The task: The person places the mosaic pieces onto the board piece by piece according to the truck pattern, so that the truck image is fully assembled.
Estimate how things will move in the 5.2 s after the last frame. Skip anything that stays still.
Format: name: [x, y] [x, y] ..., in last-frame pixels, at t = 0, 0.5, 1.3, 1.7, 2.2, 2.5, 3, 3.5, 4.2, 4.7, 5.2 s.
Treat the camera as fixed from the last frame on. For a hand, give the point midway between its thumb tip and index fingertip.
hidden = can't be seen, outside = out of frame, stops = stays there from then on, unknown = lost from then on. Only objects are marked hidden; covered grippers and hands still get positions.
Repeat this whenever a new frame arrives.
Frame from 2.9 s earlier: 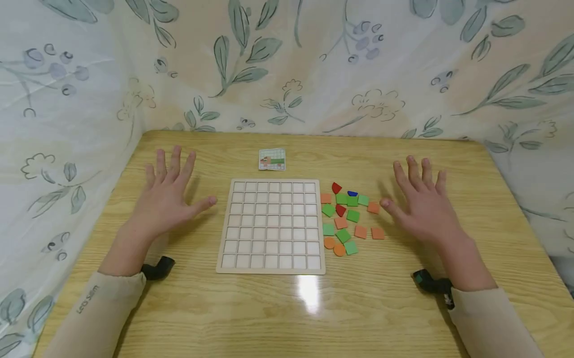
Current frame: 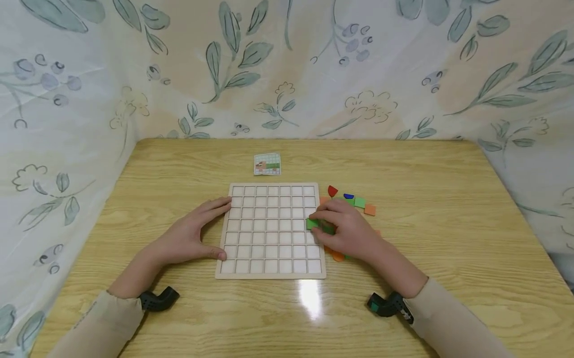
green square tile: [326, 214] [326, 214] [326, 214] [326, 214] [326, 214] [331, 213] [333, 215] [331, 216] [327, 216] [315, 226] [310, 235]
right hand: [313, 227] [312, 227] [319, 222] [329, 215] [333, 214] [332, 215] [331, 219] [330, 219] [326, 220] [316, 231] [310, 240]

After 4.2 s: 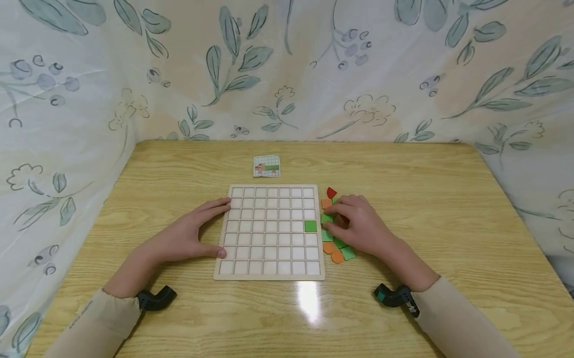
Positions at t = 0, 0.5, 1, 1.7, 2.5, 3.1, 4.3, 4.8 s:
green square tile: [326, 219] [315, 228] [310, 237] stops
light green square tile: [327, 236] [327, 236] [327, 236] [327, 236] [327, 236] [328, 237] [325, 235] [314, 236]
right hand: [326, 222] [315, 233] [310, 242] [311, 240] [326, 238] [330, 240] [326, 237] [316, 239]

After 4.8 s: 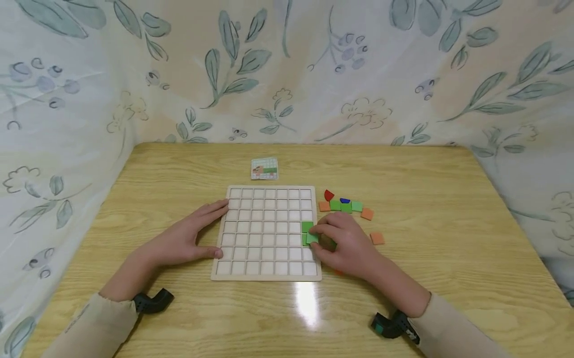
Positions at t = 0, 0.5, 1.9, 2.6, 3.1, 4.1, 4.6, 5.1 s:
light green square tile: [312, 238] [298, 238] stops
right hand: [314, 240] [300, 241] [296, 241] [299, 241] [311, 240] [340, 246] stops

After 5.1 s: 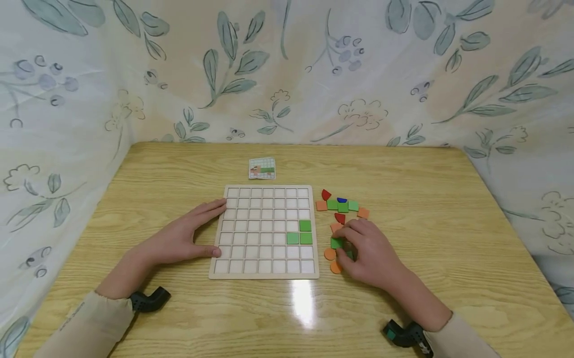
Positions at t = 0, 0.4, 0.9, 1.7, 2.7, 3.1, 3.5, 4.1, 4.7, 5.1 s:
green square tile: [336, 243] [336, 243] [334, 243] [324, 236] [293, 225] stops
right hand: [339, 246] [338, 247] [337, 247] [326, 239] [295, 227] [292, 227] [293, 226] [292, 227] [300, 226] [314, 226]

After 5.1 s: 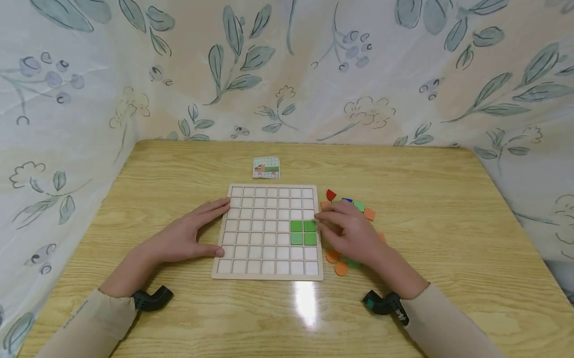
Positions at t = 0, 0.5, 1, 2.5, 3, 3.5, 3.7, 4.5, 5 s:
light green square tile: [352, 264] hidden hidden [350, 255] [344, 244] [334, 236] [326, 233] [293, 227] [282, 225]
right hand: [319, 225] [332, 235] [347, 250] [352, 258] [348, 249] [336, 239] [328, 236] [295, 229] [283, 226]

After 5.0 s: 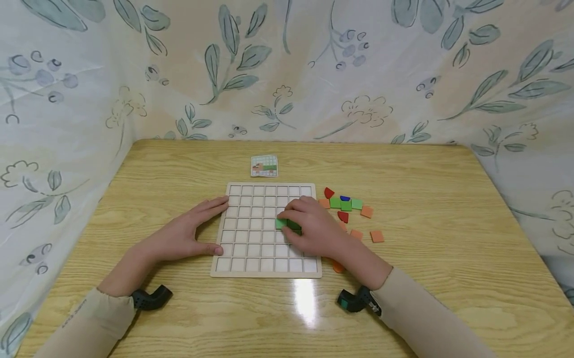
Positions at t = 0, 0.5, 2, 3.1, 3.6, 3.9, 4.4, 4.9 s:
green square tile: [335, 203] [335, 203] [335, 203] [334, 202] [329, 203] [319, 208] [298, 223] [284, 233]
right hand: [282, 225] [282, 225] [328, 203] [334, 204] [329, 205] [320, 210] [299, 224] [285, 235]

